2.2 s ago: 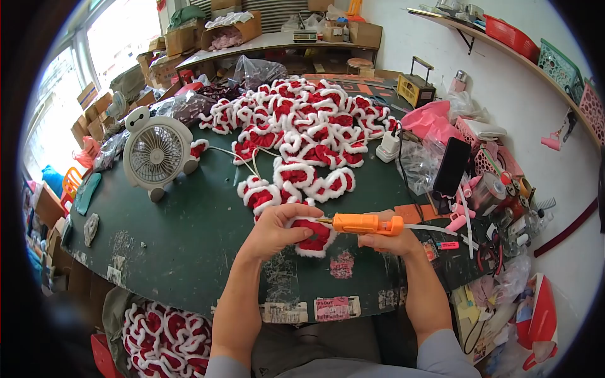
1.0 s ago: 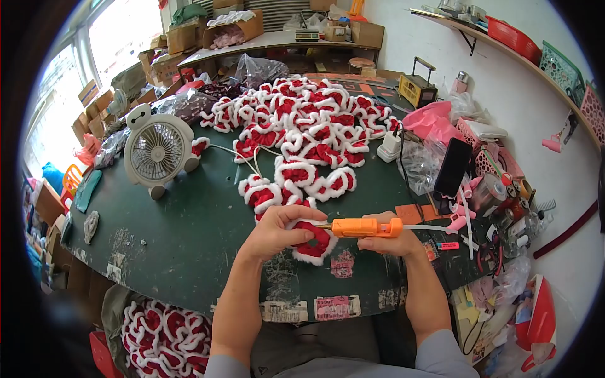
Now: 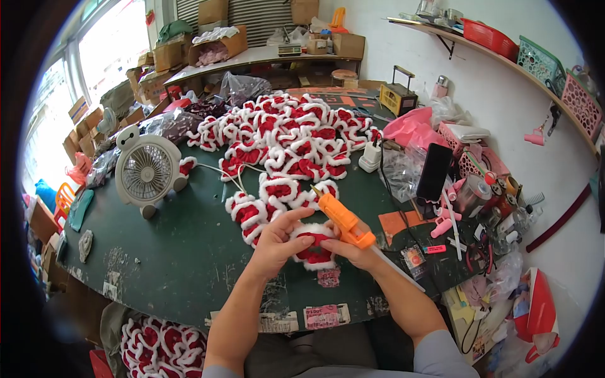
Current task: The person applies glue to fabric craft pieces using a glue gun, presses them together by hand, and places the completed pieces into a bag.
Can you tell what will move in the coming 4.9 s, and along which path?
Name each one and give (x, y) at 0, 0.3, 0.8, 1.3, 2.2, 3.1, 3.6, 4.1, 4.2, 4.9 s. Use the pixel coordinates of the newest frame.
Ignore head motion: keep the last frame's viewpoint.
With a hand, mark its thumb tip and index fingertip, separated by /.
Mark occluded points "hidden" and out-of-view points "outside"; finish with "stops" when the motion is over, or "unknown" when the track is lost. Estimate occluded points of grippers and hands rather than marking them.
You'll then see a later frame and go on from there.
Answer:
orange hot glue gun: (344, 219) (360, 209) (360, 205) (366, 211) (356, 209) (348, 210) (357, 206) (352, 212) (351, 214) (345, 216)
red fabric ring with white fur trim: (314, 246) (320, 243) (329, 247) (184, 293) hidden hidden hidden hidden hidden hidden
red fabric ring with white fur trim: (274, 213) (274, 213) (274, 213) (274, 213) (283, 228) (320, 234) (320, 234) (320, 241) (320, 242) (323, 250)
left hand: (310, 239)/(311, 212) (313, 242)/(307, 208) (324, 258)/(318, 209) (175, 302)/(154, 287) (266, 226)/(268, 221) (316, 233)/(306, 199) (307, 235)/(299, 217) (315, 235)/(311, 212) (314, 235)/(313, 212) (327, 245)/(317, 210)
right hand: (325, 244)/(330, 226) (337, 234)/(350, 228) (339, 225)/(349, 221) (351, 218)/(350, 217) (338, 221)/(346, 221) (330, 227)/(342, 222) (336, 230)/(346, 223) (331, 236)/(339, 225) (331, 238)/(339, 227) (329, 239)/(337, 230)

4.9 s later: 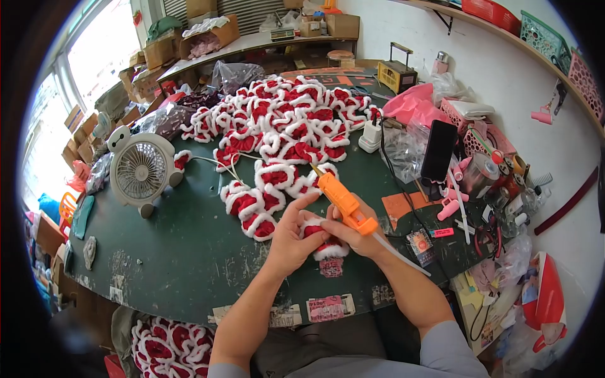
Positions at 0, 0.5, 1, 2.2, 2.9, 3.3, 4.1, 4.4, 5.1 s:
orange hot glue gun: (344, 201) (350, 195) (347, 195) (343, 218) (346, 221) (348, 220) (346, 228) (355, 221) (361, 187)
red fabric ring with white fur trim: (323, 238) (323, 240) (327, 245) (295, 229) (297, 236) (296, 239) (291, 249) (290, 236) (326, 231)
left hand: (327, 233)/(314, 196) (327, 235)/(318, 200) (329, 240)/(333, 227) (297, 222)/(298, 205) (297, 231)/(302, 214) (290, 234)/(301, 216) (287, 231)/(303, 225) (284, 221)/(297, 206) (318, 230)/(300, 185)
right hand: (328, 227)/(337, 216) (330, 221)/(340, 213) (332, 218)/(338, 214) (335, 235)/(341, 229) (341, 240)/(336, 228) (344, 240)/(335, 227) (343, 248)/(337, 236) (352, 240)/(350, 233) (340, 211)/(351, 204)

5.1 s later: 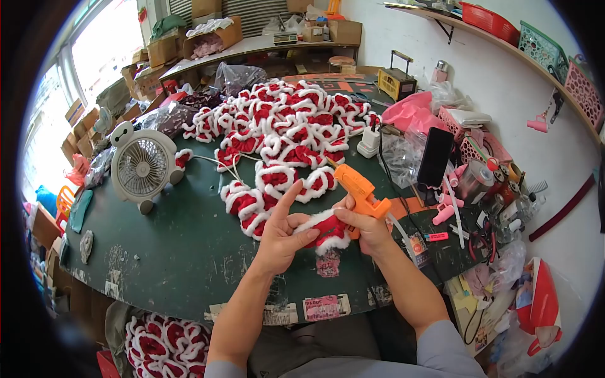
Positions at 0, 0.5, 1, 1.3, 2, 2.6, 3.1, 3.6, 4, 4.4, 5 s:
orange hot glue gun: (359, 190) (353, 200) (355, 203) (353, 201) (341, 199) (368, 186) (351, 194) (346, 196) (346, 199) (353, 193) (364, 189)
red fabric ring with white fur trim: (324, 232) (270, 266) hidden hidden hidden hidden hidden hidden hidden hidden hidden
red fabric ring with white fur trim: (255, 226) (255, 226) (255, 226) (255, 226) (277, 219) (317, 218) (317, 217) (315, 216) (316, 220) (320, 221) (325, 220)
left hand: (317, 231)/(300, 186) (265, 265)/(250, 234) (137, 365)/(126, 361) (123, 340)/(114, 334) (279, 219)/(269, 212) (304, 211)/(307, 206) (312, 205)/(316, 201) (311, 209)/(306, 205) (320, 220)/(312, 198) (304, 215)/(303, 204) (305, 217)/(310, 207)
right hand: (339, 212)/(349, 206) (338, 212)/(341, 211) (341, 216)/(341, 214) (338, 214)/(339, 213) (323, 221)/(333, 213) (344, 203)/(354, 200) (329, 215)/(341, 210) (324, 222)/(333, 212) (326, 223)/(336, 211) (333, 222)/(342, 210) (339, 216)/(351, 202)

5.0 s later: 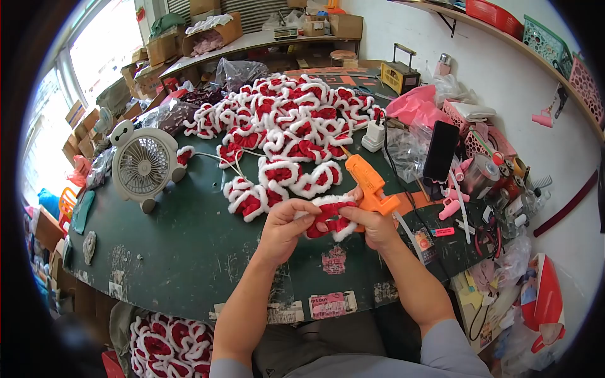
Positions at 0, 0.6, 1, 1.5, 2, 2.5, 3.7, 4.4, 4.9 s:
orange hot glue gun: (369, 184) (358, 191) (358, 193) (345, 223) (346, 224) (345, 225) (361, 211) (381, 183) (379, 182)
red fabric ring with white fur trim: (329, 217) (325, 220) (321, 224) (308, 236) (308, 238) (308, 241) (308, 226) (333, 217) (344, 217)
left hand: (308, 214)/(313, 204) (315, 213)/(315, 200) (315, 222)/(316, 204) (301, 231)/(306, 214) (302, 233)/(307, 216) (302, 235)/(309, 220) (302, 220)/(305, 202) (319, 216)/(311, 184) (329, 228)/(324, 191)
right hand: (343, 213)/(355, 198) (334, 218)/(345, 205) (339, 217)/(348, 207) (341, 243)/(343, 234) (341, 243)/(346, 233) (343, 244)/(348, 233) (350, 240)/(343, 218) (353, 201)/(367, 196) (358, 196)/(355, 192)

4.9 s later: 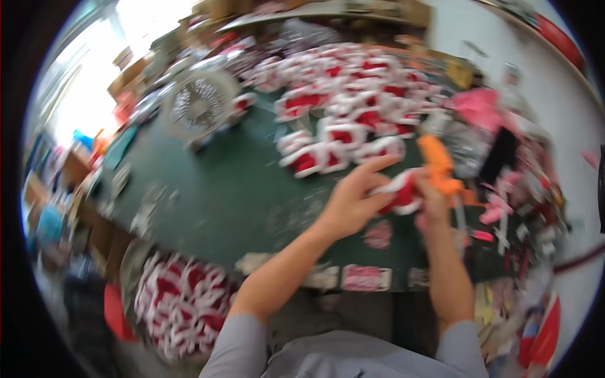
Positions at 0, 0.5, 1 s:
orange hot glue gun: (439, 166) (424, 175) (418, 178)
red fabric ring with white fur trim: (401, 192) (149, 257) (180, 265)
left hand: (389, 197)/(392, 161) (157, 260)/(145, 253) (190, 265)/(185, 260)
right hand: (417, 175)/(414, 171) (410, 177)/(407, 177) (405, 181)/(401, 182)

